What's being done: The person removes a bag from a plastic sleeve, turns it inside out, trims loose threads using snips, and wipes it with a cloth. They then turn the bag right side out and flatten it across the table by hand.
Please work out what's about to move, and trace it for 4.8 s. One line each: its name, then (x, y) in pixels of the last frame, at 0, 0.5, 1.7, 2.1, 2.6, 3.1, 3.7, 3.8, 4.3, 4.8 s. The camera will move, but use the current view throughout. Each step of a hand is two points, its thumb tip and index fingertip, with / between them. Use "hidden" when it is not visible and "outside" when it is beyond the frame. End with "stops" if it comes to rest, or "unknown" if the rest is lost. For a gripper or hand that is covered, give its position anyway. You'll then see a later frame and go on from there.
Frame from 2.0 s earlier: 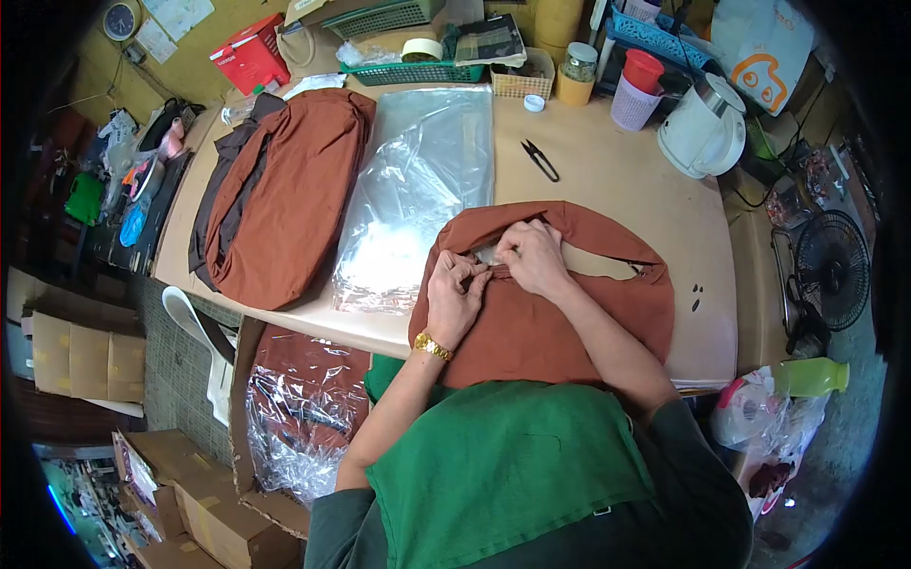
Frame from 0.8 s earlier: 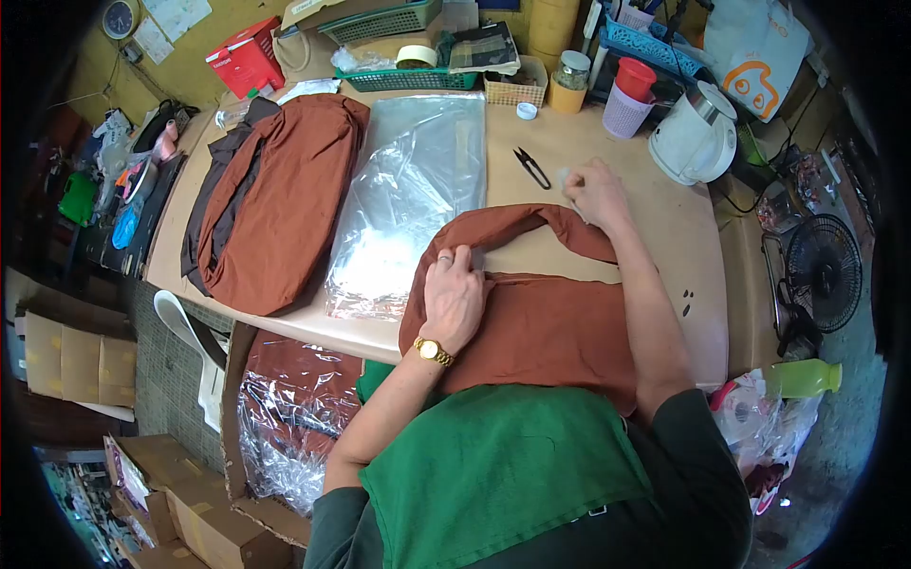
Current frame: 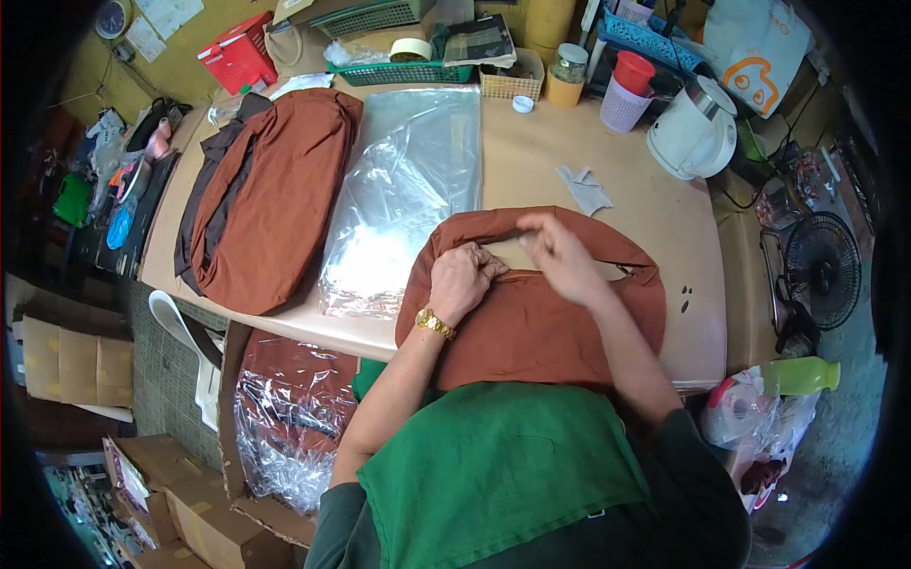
black thread snips: (531, 199) (535, 258) (546, 237) (533, 265) (526, 268) (545, 264) (537, 271) (537, 271) (537, 273) (521, 277)
left hand: (502, 270)/(490, 267) (498, 266)/(490, 263) (495, 277)/(496, 264) (501, 266)/(491, 267) (489, 252)/(483, 260) (497, 271)/(497, 258) (506, 277)/(500, 272) (505, 277)/(500, 272) (498, 265)/(492, 265) (499, 264)/(491, 266)
right hand: (526, 238)/(523, 226) (532, 263)/(536, 251) (531, 235)/(535, 244) (522, 263)/(531, 263) (525, 275)/(533, 260) (544, 271)/(548, 259) (536, 279)/(540, 265) (536, 278)/(541, 264) (535, 279)/(540, 266) (520, 283)/(530, 270)

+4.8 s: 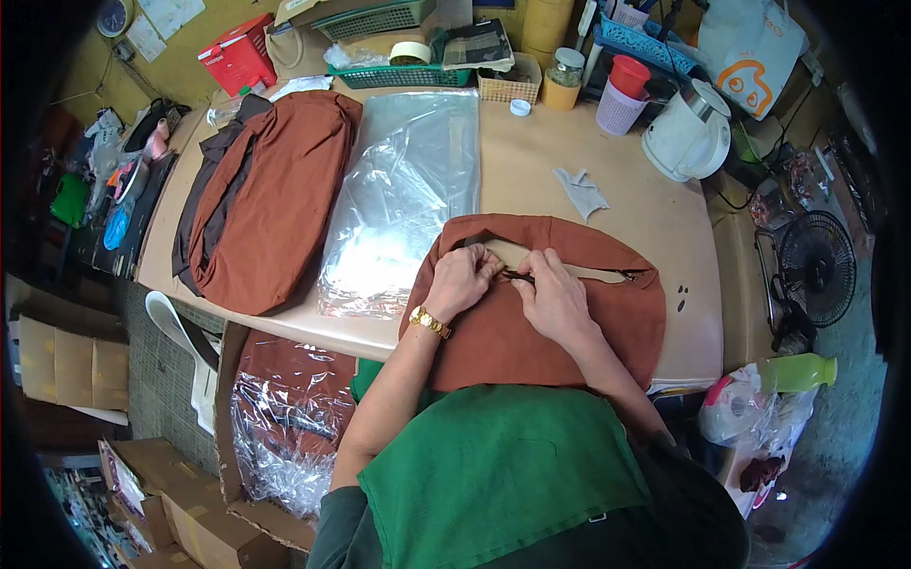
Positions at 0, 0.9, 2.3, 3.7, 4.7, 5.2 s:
rust-brown shoulder bag: (521, 327) (520, 332) (523, 318) (462, 318) (455, 322) (448, 314)
black thread snips: (520, 276) (507, 273) (509, 171) stops
small grey wiping cloth: (579, 192) (579, 192) (572, 188) (565, 177) (534, 227) (501, 225)
left hand: (497, 264)/(490, 266) (494, 263)/(488, 266) (427, 271)/(413, 238) (519, 296)/(531, 271) (514, 294)/(523, 268) (516, 281)/(520, 260)
right hand: (519, 282)/(528, 269) (512, 282)/(521, 267) (574, 197)/(581, 177) (571, 187)/(570, 173) (544, 222)/(545, 224) (520, 233)/(522, 226)

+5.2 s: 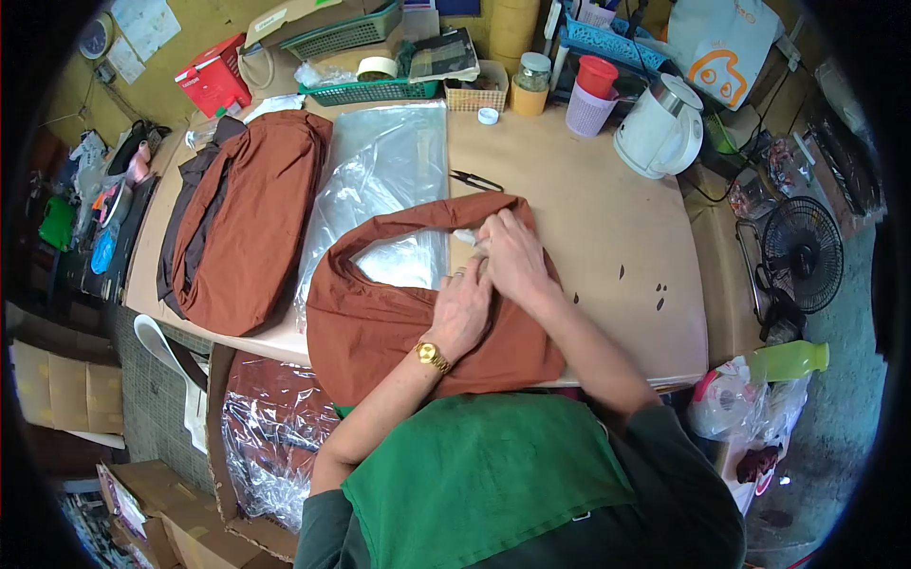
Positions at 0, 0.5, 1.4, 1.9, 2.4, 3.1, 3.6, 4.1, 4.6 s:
rust-brown shoulder bag: (420, 327) (466, 336) (480, 343) (481, 339) (464, 300) (478, 302) (468, 293) (483, 303) (484, 294)
black thread snips: (477, 181) (477, 181) (477, 181) (477, 181) (477, 181) (477, 181) (466, 134) (466, 130) (487, 128)
small grey wiping cloth: (467, 236) (492, 287) (401, 290) (493, 249) (560, 159) (562, 158) (468, 114) stops
left hand: (486, 291)/(489, 269) (391, 258)/(393, 249) (417, 306)/(412, 264) (392, 277)/(386, 253) (419, 274)/(400, 235) (445, 385)/(440, 325) (455, 381)/(444, 310) (454, 391)/(459, 319) (466, 386)/(465, 312)
right hand: (488, 243)/(489, 236) (501, 279)/(500, 272) (417, 288)/(418, 287) (505, 235)/(507, 236) (507, 307)/(504, 262) (562, 181)/(574, 155) (467, 140)/(473, 123) (480, 248)/(474, 220) (457, 153)/(467, 125)

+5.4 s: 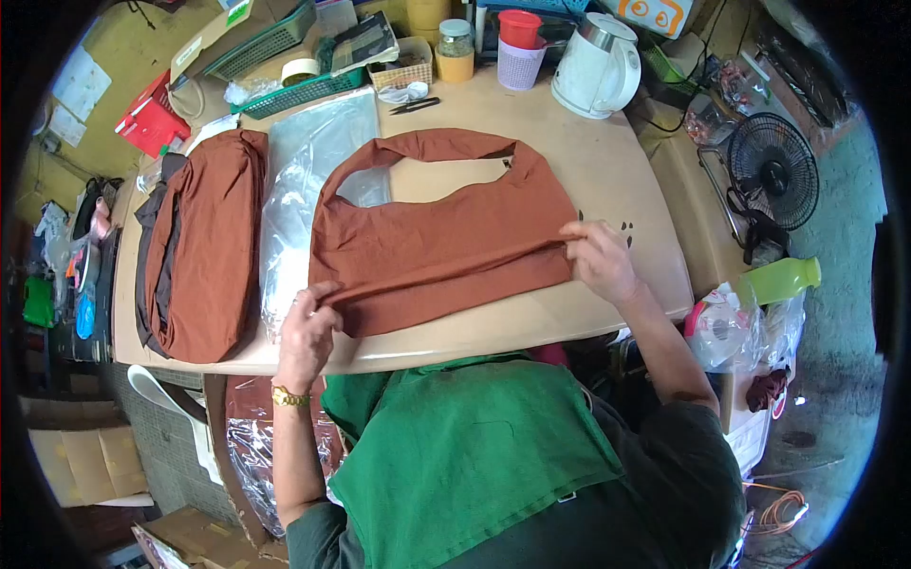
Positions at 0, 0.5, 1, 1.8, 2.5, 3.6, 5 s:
rust-brown shoulder bag: (444, 249) (411, 227) (370, 223) (432, 263) (438, 251) (462, 235) (471, 214)
clear plastic sleeve: (313, 178) (313, 178) (313, 178) (313, 178) (313, 178) (313, 178) (308, 214)
left hand: (323, 317)/(333, 318) (323, 297)/(308, 292) (206, 217)/(204, 219) (388, 220)/(394, 212) (328, 200)/(348, 208) (433, 228)/(416, 194) (320, 299)/(319, 276)
right hand: (572, 250)/(577, 249) (559, 213)/(564, 209) (557, 85)/(568, 95) (453, 190)/(450, 184) (503, 166)/(508, 182) unknown

